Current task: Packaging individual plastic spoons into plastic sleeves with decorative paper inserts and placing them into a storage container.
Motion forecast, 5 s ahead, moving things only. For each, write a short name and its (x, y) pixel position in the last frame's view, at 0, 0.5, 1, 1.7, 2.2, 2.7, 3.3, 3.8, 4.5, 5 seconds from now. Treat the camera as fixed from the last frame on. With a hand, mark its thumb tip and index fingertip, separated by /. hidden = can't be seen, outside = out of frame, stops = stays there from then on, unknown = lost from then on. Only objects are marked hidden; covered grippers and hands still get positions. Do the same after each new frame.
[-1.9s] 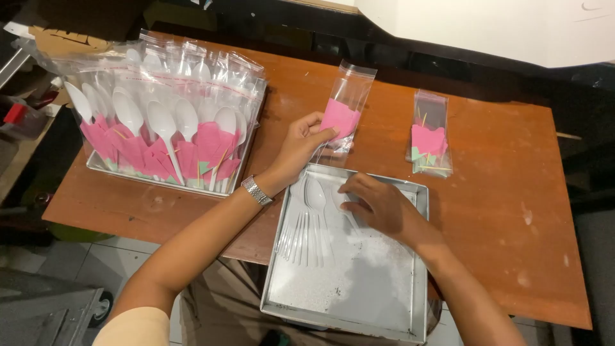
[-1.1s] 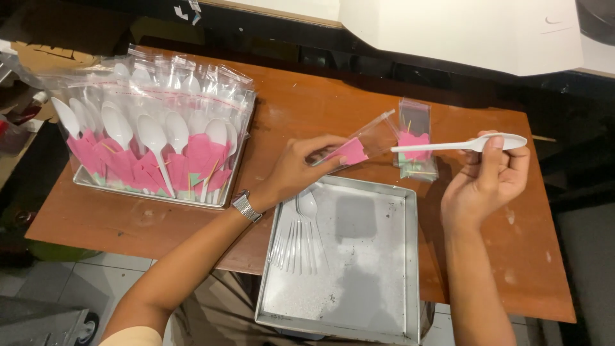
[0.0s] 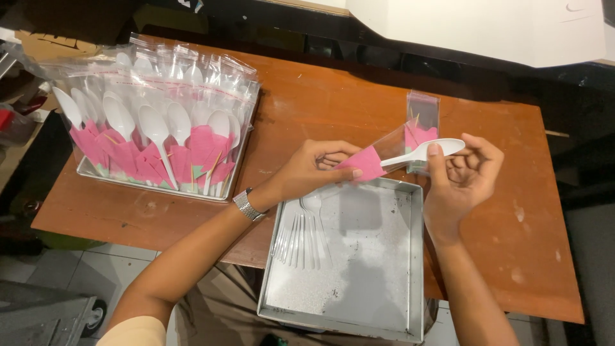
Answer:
clear sleeve with pink paper flower: (365, 161) (362, 176) (363, 179) (243, 116) (166, 139) (172, 139) stops
white plastic spoon: (411, 157) (380, 173) (363, 179) (246, 131) (177, 151) (184, 154) stops
clear sleeve with pink paper flower: (422, 129) (422, 129) (422, 129) (422, 129) (422, 129) (422, 129) (422, 132) (421, 136) (302, 135) (305, 139)
white plastic spoon: (317, 220) (317, 220) (317, 220) (317, 220) (317, 220) (317, 220) (317, 220) (317, 220) (317, 220) (336, 227)
left hand: (361, 175)/(372, 155) (364, 187)/(377, 179) (362, 191)/(373, 181) (240, 127)/(242, 116) (173, 152)/(148, 131) (185, 159)/(173, 158) (334, 155)/(322, 160) (341, 143)/(343, 151) (306, 107)/(312, 115) (311, 116)/(318, 119)
right hand: (436, 145)/(467, 139) (411, 148)/(424, 157) (410, 144)/(400, 166) (426, 151)/(402, 140) (415, 151)/(393, 144) (433, 143)/(409, 136) (405, 169)/(408, 152) (423, 144)/(423, 147) (331, 217)/(313, 203) (332, 214)/(326, 200)

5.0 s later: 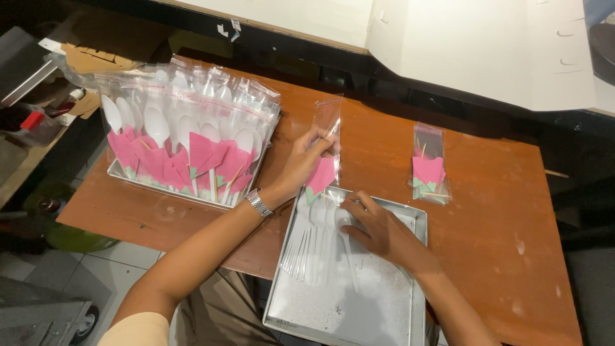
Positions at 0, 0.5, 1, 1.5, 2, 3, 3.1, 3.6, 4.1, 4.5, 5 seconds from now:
clear sleeve with pink paper flower: (324, 158) (335, 167) (330, 175) (333, 200) (336, 204) (346, 211) (345, 211) (344, 208) (242, 135) (234, 153) (240, 160)
white plastic spoon: (347, 242) (371, 245) (453, 173) (437, 176) (397, 185) (359, 200) (357, 200) (342, 202) (233, 137) (226, 162) (238, 159)
left hand: (333, 137)/(338, 140) (347, 157)/(352, 150) (352, 160)/(360, 172) (364, 205)/(363, 204) (365, 207)/(365, 206) (366, 215)/(373, 201) (367, 215)/(373, 207) (371, 202)/(379, 193) (245, 120)/(242, 110) (235, 151)/(222, 118) (220, 145)/(211, 133)
right hand: (345, 228)/(339, 215) (365, 225)/(357, 220) (473, 168)/(473, 160) (467, 170)/(472, 165) (424, 177)/(428, 168) (391, 183)/(393, 172) (389, 185)/(398, 171) (391, 192)/(375, 172) (423, 178)/(407, 162) (421, 176)/(406, 162) (453, 166)/(433, 155)

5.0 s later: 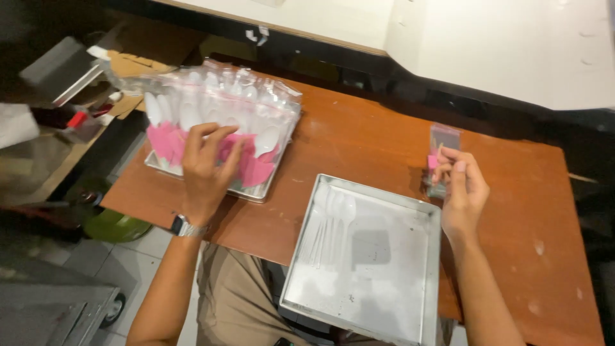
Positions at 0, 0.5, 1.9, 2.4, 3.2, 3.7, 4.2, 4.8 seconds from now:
clear sleeve with pink paper flower: (440, 159) (443, 158) (358, 149) (351, 148) (374, 189) (372, 195) stops
white plastic spoon: hidden (345, 224) (345, 224) (361, 232) (466, 159) (416, 178) (416, 182) (394, 193)
left hand: (243, 138)/(235, 126) (372, 163)/(357, 166) (360, 136)/(375, 138) (346, 143)/(374, 144) (378, 190)/(383, 193) (380, 198)/(381, 202) stops
right hand: (464, 162)/(445, 152) (426, 187)/(429, 177) (361, 217)/(352, 211) (361, 211)/(360, 204) (508, 160)/(500, 153) (449, 164)/(443, 156) (449, 165)/(441, 154) (423, 169)/(426, 167)

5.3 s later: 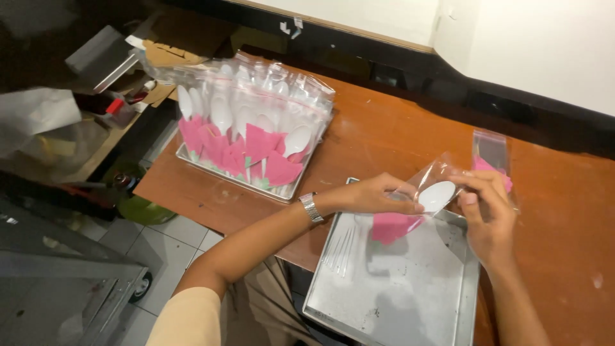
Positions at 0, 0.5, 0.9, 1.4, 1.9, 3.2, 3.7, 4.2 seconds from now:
clear sleeve with pink paper flower: (413, 207) (271, 130) (184, 116) (188, 123) (194, 127) (201, 123) stops
white plastic spoon: (421, 210) (273, 134) (183, 119) (188, 125) (194, 127) (201, 120) stops
clear sleeve with pink paper flower: (492, 165) (492, 165) (492, 165) (492, 165) (492, 165) (492, 172) (490, 168) (391, 142)
left hand: (422, 209)/(412, 218) (272, 136)/(282, 120) (185, 116)/(179, 111) (187, 123)/(180, 120) (192, 136)/(176, 107) (383, 196)/(390, 182) (409, 159)/(415, 165) (393, 137)/(406, 131)
right hand: (466, 193)/(453, 181) (511, 185)/(490, 173) (497, 187)/(475, 179) (495, 189)/(475, 177) (489, 191)/(469, 183) (479, 194)/(488, 181) (515, 172)/(508, 171) (407, 217)/(397, 213)

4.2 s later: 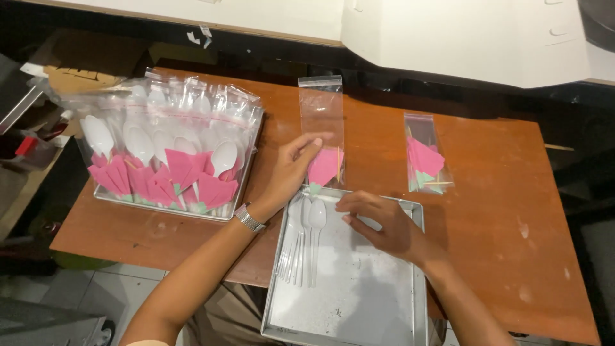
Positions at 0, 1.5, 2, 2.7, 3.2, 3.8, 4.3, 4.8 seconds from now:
clear sleeve with pink paper flower: (323, 140) (347, 178) (357, 175) (318, 168) (318, 160) (331, 161) (347, 193) (345, 206)
white plastic spoon: (318, 233) (442, 167) (464, 155) (449, 156) (448, 156) (449, 157) (455, 161) (447, 163)
left hand: (318, 138)/(331, 129) (353, 172)/(360, 174) (353, 175)/(366, 185) (322, 154)/(331, 161) (317, 146)/(319, 157) (339, 155)/(346, 158) (358, 187)/(362, 188) (362, 198)/(354, 207)
right hand: (345, 216)/(336, 214) (482, 155)/(473, 146) (507, 155)/(498, 148) (487, 153)/(478, 147) (486, 152)/(477, 148) (487, 153)/(478, 148) (499, 156)/(489, 151) (494, 159)/(485, 155)

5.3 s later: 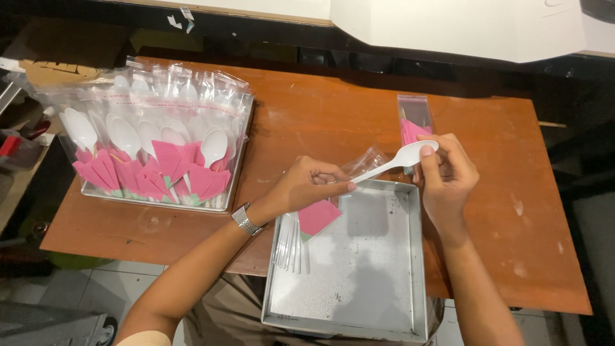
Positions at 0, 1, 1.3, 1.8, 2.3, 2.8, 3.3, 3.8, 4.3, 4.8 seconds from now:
clear sleeve with pink paper flower: (334, 197) (347, 201) (347, 204) (335, 172) (95, 136) (194, 165) (205, 174) stops
white plastic spoon: (395, 163) (362, 188) (355, 198) (335, 176) (100, 143) (199, 168) (205, 174) stops
left hand: (346, 187)/(350, 186) (353, 200)/(356, 193) (355, 199)/(360, 191) (326, 174)/(339, 169) (75, 134)/(61, 121) (184, 164)/(173, 153) (190, 172)/(143, 154) (331, 174)/(324, 169) (336, 155)/(332, 160) (338, 158)/(344, 154)
right hand: (427, 147)/(420, 138) (380, 160)/(377, 146) (379, 160)/(374, 163) (441, 142)/(420, 132) (418, 145)/(398, 144) (414, 145)/(394, 146) (415, 150)/(392, 153) (421, 141)/(422, 141) (411, 160)/(413, 154) (413, 142)/(411, 138)

